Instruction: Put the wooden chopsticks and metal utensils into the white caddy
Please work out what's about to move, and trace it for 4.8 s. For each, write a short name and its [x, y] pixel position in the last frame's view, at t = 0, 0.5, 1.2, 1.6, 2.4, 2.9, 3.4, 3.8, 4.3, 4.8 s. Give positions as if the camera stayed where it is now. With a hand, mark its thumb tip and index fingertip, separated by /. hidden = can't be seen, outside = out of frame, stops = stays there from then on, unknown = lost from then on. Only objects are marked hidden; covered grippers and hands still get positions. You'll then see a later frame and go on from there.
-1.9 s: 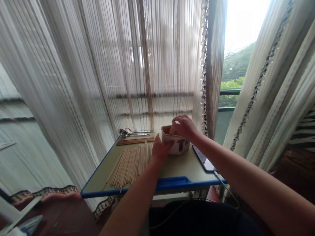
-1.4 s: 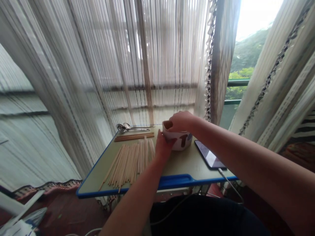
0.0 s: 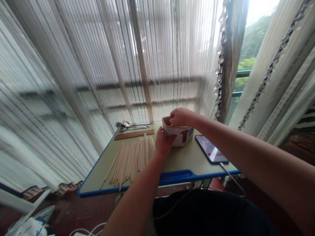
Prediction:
light wooden chopstick: hidden hidden hidden hidden hidden [150, 141] [208, 102] [188, 113] [179, 120] [177, 120]
right hand: [172, 120]/[172, 121] [174, 121]/[173, 116] [180, 142]/[183, 140] [169, 152]/[170, 149] [169, 151]/[171, 150] [165, 138]/[162, 137] [249, 93]/[232, 96] [202, 105]/[197, 108] [179, 110]/[179, 118] [176, 113]/[175, 118]

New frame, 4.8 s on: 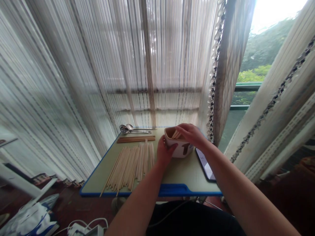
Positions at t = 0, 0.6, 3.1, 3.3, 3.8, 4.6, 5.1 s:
light wooden chopstick: [110, 174] [110, 174] hidden hidden [162, 135] [158, 129] [158, 129]
left hand: [176, 145]/[165, 135] [175, 145]/[165, 135] [112, 165]/[112, 166] [117, 157]/[118, 156] [167, 140]/[158, 136] [173, 147]/[165, 139] [172, 146]/[164, 134]
right hand: [176, 128]/[176, 132] [173, 135]/[171, 131] [172, 159]/[171, 158] [175, 156]/[179, 150] [171, 128]/[176, 120] [163, 121]/[165, 123] [165, 120]/[165, 116]

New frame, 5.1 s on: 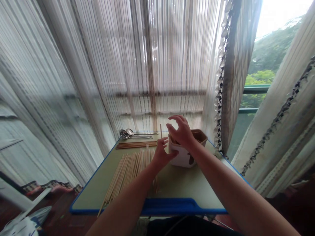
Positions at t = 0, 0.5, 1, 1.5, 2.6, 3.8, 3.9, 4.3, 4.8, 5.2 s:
white utensil caddy: [187, 149] [185, 150] [186, 151] [189, 150] [191, 148] [193, 152] stops
light wooden chopstick: [161, 133] [179, 128] [179, 137] [172, 130] [172, 133] hidden hidden hidden hidden hidden
light wooden chopstick: [108, 191] [108, 191] [108, 191] [108, 191] [108, 191] hidden hidden hidden [177, 135] [221, 138]
left hand: [177, 153]/[167, 140] [178, 154]/[167, 138] [178, 154]/[173, 141] [177, 153]/[175, 140] [176, 155]/[176, 145] [118, 173]/[114, 177] [119, 172]/[115, 175] [115, 173]/[113, 176] [171, 151]/[170, 150] [183, 147]/[167, 132]
right hand: [168, 124]/[168, 120] [192, 111]/[186, 111] [179, 127]/[178, 123] [172, 134]/[170, 126] [177, 141]/[172, 133] [163, 155]/[159, 151] [162, 155]/[159, 151] [162, 156]/[160, 152] [179, 144]/[177, 140] [233, 138]/[238, 136]

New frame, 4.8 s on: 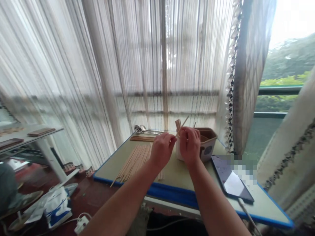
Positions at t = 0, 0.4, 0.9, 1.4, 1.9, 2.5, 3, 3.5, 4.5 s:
white utensil caddy: [198, 145] [198, 145] [193, 145] [191, 146] [193, 145] stops
light wooden chopstick: [182, 127] [219, 126] [185, 127] [190, 132] [181, 128] [179, 128] [178, 127] [179, 127] hidden
left hand: [175, 139]/[175, 140] [188, 140]/[174, 126] [189, 143]/[180, 132] [188, 143]/[180, 133] [188, 143]/[180, 132] [189, 143]/[181, 132] [188, 143]/[180, 131] [189, 143]/[181, 132] [168, 140]/[162, 136]
right hand: [183, 134]/[181, 130] [235, 129]/[240, 127] [193, 127]/[194, 128] [192, 123]/[194, 127] [181, 124]/[182, 125] [179, 122]/[180, 124] [179, 131]/[179, 133] [178, 123]/[179, 124] [179, 156]/[177, 154]

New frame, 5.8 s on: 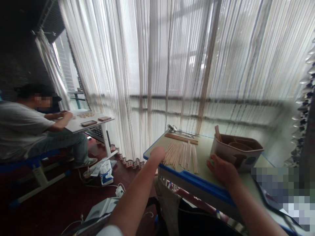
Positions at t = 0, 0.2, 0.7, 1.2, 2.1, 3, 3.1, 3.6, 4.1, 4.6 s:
light wooden chopstick: hidden hidden [222, 155] [254, 119] [222, 131] hidden hidden hidden hidden hidden
left hand: [164, 153]/[164, 153] [168, 151]/[167, 152] [204, 164]/[203, 165] [226, 145]/[214, 134] [223, 150]/[217, 139] [223, 151]/[217, 139] [223, 150]/[217, 139] [224, 153]/[219, 142] [222, 154]/[217, 143] [188, 147]/[188, 142]
right hand: [209, 161]/[212, 159] [209, 161]/[211, 159] [218, 159]/[214, 154] [262, 122]/[256, 123] [222, 128]/[222, 129] [231, 135]/[226, 131] [235, 145]/[231, 141] [243, 158]/[259, 154] [237, 156]/[261, 156] [240, 158]/[262, 154]

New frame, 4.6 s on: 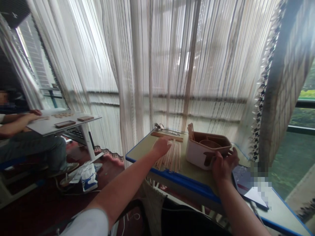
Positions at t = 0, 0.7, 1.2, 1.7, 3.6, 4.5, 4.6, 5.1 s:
light wooden chopstick: hidden hidden [147, 149] [159, 143] [194, 132] hidden hidden hidden
left hand: [171, 144]/[171, 140] [151, 151]/[150, 151] [149, 147]/[148, 152] [152, 143]/[153, 143] unknown
right hand: [216, 152]/[234, 147] [218, 154]/[233, 150] [219, 155]/[231, 153] [197, 155]/[198, 150] [193, 127]/[193, 127] [197, 167]/[195, 162] [195, 168]/[194, 163] [191, 169]/[194, 167]

